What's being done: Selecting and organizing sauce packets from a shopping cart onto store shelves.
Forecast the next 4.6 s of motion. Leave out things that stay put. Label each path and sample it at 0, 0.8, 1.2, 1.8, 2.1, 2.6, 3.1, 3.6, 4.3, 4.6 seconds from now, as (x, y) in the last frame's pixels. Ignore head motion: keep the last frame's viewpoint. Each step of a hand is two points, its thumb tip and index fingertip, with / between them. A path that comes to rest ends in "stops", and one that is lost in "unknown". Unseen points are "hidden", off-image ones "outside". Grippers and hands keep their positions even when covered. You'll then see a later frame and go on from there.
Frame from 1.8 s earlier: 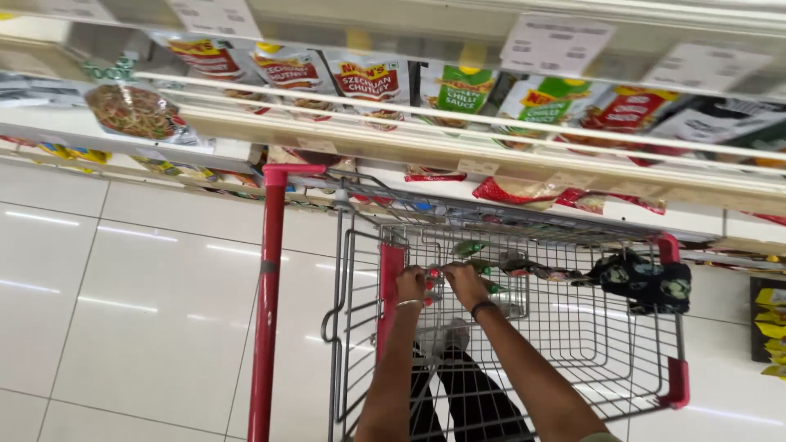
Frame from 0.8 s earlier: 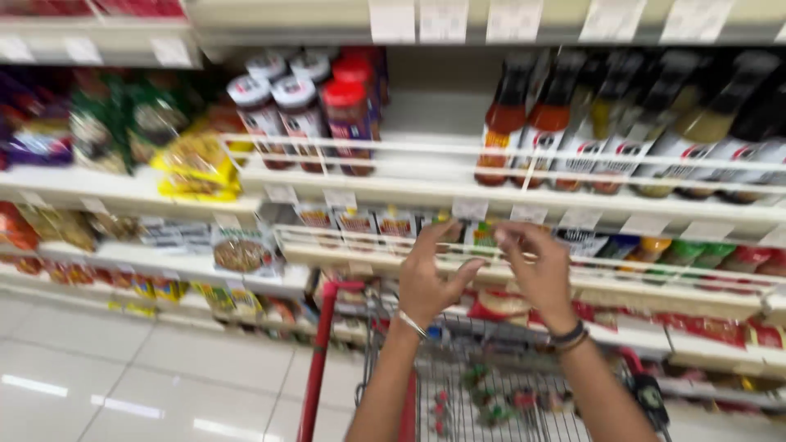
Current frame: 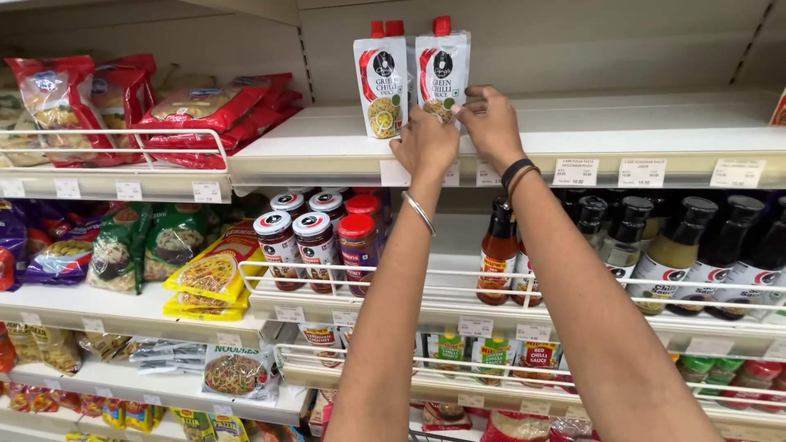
white green chilli sauce pouch with red cap: (442, 74) (480, 316) outside outside outside outside outside outside outside hidden
white green chilli sauce pouch with red cap: (382, 85) (382, 85) (382, 85) (382, 85) (382, 85) (382, 85) (382, 85) (388, 86) (451, 366) outside
left hand: (447, 123)/(413, 108) (476, 319)/(457, 292) outside outside outside (462, 413)/(451, 389) (363, 121)/(349, 102) (379, 100)/(359, 92) (438, 369)/(425, 342) outside
right hand: (453, 110)/(468, 89) (491, 319)/(493, 286) outside outside outside (480, 384)/(476, 372) (388, 121)/(393, 94) (393, 100)/(403, 85) (456, 367)/(459, 328) outside

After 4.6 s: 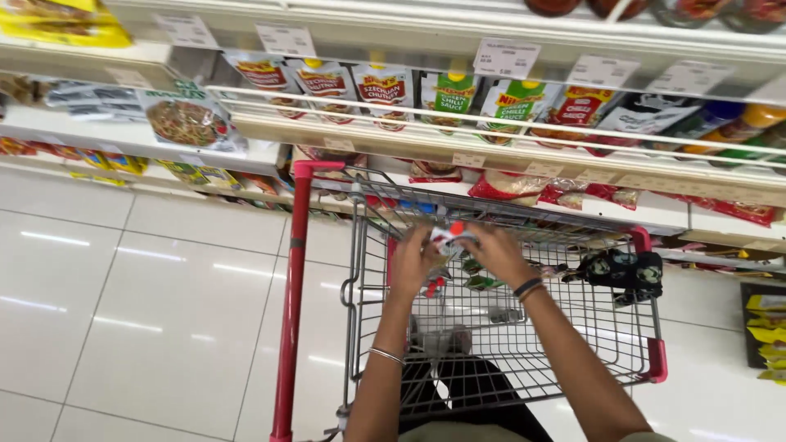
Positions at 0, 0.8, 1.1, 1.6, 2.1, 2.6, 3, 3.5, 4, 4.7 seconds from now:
white green chilli sauce pouch with red cap: (447, 242) (434, 277) (435, 251) hidden hidden hidden hidden hidden hidden hidden
white green chilli sauce pouch with red cap: hidden hidden hidden hidden hidden hidden outside (432, 264) (432, 278) hidden
left hand: (436, 246)/(434, 228) (427, 279)/(427, 271) (429, 236)/(424, 224) outside outside unknown
right hand: (459, 244)/(460, 230) (452, 274)/(442, 268) (446, 228)/(445, 217) outside outside unknown

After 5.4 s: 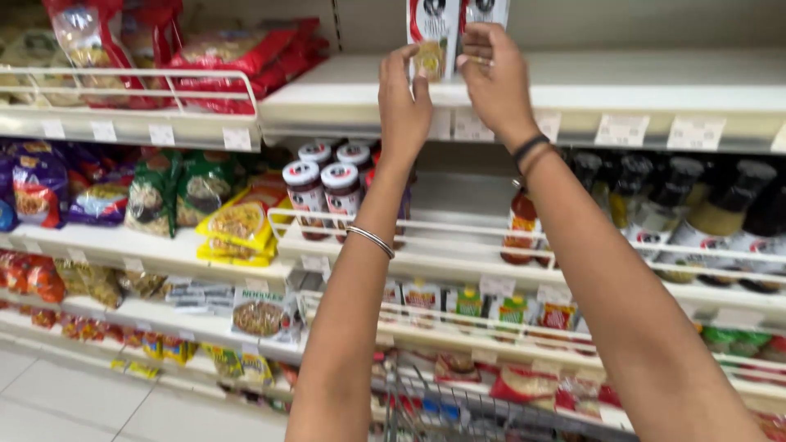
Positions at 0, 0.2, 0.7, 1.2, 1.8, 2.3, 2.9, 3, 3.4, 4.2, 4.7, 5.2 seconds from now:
white green chilli sauce pouch with red cap: (432, 31) (433, 39) (436, 44) (456, 309) outside outside hidden hidden hidden hidden hidden hidden
white green chilli sauce pouch with red cap: (486, 15) (486, 15) (486, 15) (486, 15) (486, 15) (486, 15) (486, 15) (486, 15) (486, 15) (469, 31) (499, 140) (488, 430)
left hand: (421, 70)/(414, 46) (404, 72)/(391, 47) (438, 64)/(422, 57) (449, 311)/(444, 296) outside outside (469, 360)/(465, 342) (459, 285)/(455, 270) (458, 66)/(456, 43) (461, 71)/(448, 60) (494, 152)/(481, 125) (479, 432)/(476, 420)
right hand: (460, 57)/(461, 34) (442, 62)/(473, 22) (446, 57)/(462, 32) (468, 314)/(470, 296) outside outside (512, 352)/(502, 332) (516, 273)/(508, 258) (484, 46)/(490, 24) (501, 37)/(505, 31) (521, 113)/(526, 97) (502, 439)/(500, 427)

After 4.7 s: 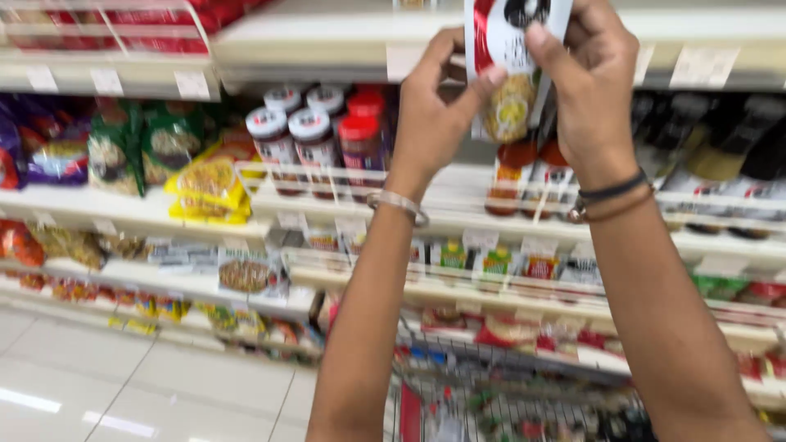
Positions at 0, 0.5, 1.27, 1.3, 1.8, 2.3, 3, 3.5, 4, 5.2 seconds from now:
white green chilli sauce pouch with red cap: (513, 55) (473, 355) outside outside hidden hidden hidden hidden hidden hidden
white green chilli sauce pouch with red cap: (414, 4) (414, 4) (414, 4) (414, 4) (414, 4) (414, 4) outside (445, 181) (457, 386) hidden
left hand: (499, 75)/(484, 41) (465, 355)/(463, 346) outside/(463, 433) outside/(463, 429) (450, 294)/(450, 284) outside outside (444, 191)/(436, 168) (448, 383)/(452, 373) (451, 266)/(453, 253)
right hand: (534, 25)/(541, 3) (486, 361)/(485, 351) (477, 435)/(461, 419) (475, 433)/(461, 418) (472, 290)/(470, 275) outside outside (463, 179)/(468, 171) (466, 381)/(466, 378) (484, 260)/(482, 248)

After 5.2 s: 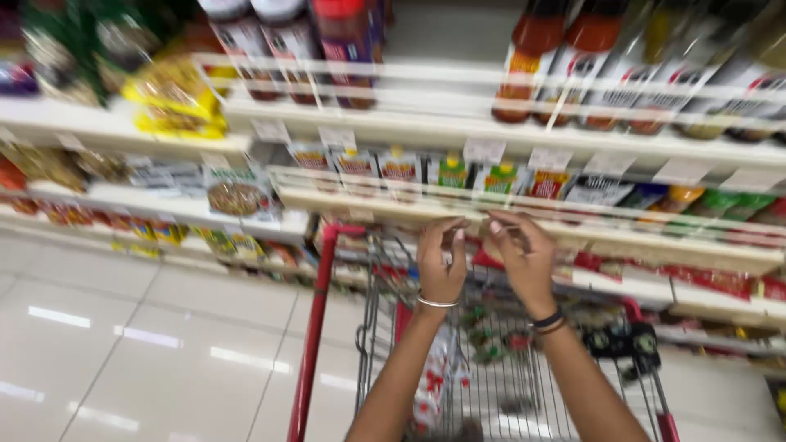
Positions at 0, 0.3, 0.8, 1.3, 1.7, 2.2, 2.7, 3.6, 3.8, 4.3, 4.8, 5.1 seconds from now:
white green chilli sauce pouch with red cap: outside outside outside outside hidden (494, 201) (459, 363) hidden hidden hidden hidden hidden
left hand: (458, 234)/(460, 218) outside outside outside outside (484, 209)/(477, 190) (448, 352)/(449, 344) (454, 315)/(455, 304) (459, 264)/(459, 255) outside outside outside
right hand: (496, 227)/(494, 212) outside outside outside outside (510, 204)/(518, 153) (469, 359)/(463, 358) (476, 314)/(470, 297) (484, 263)/(482, 249) outside outside outside

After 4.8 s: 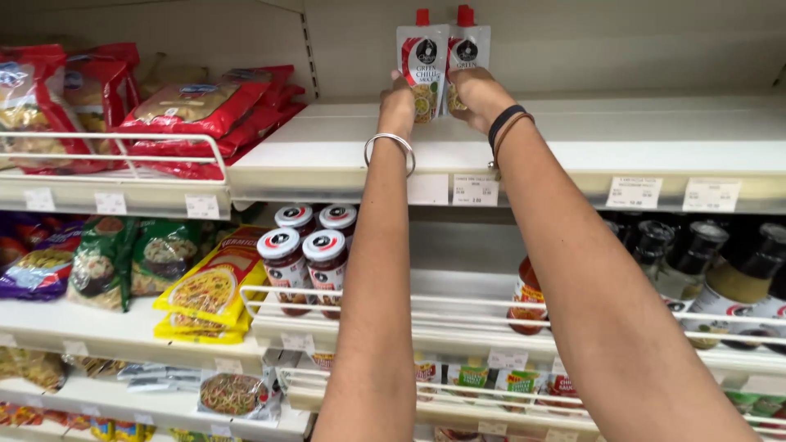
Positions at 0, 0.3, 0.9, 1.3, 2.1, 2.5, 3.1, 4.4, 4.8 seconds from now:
white green chilli sauce pouch with red cap: (422, 71) (426, 87) (442, 72) (428, 112) (412, 91) (408, 86) (454, 104) outside outside
left hand: (395, 70)/(395, 91) (409, 86)/(393, 88) (431, 44)/(435, 54) (413, 87)/(400, 85) (402, 84)/(401, 82) (397, 78)/(397, 75) (440, 90)/(438, 87) outside outside
right hand: (454, 74)/(443, 69) (446, 103)/(445, 103) (464, 49)/(464, 50) (456, 98)/(449, 96) (463, 113)/(474, 131) (493, 143)/(506, 145) (495, 79)/(482, 83) outside outside

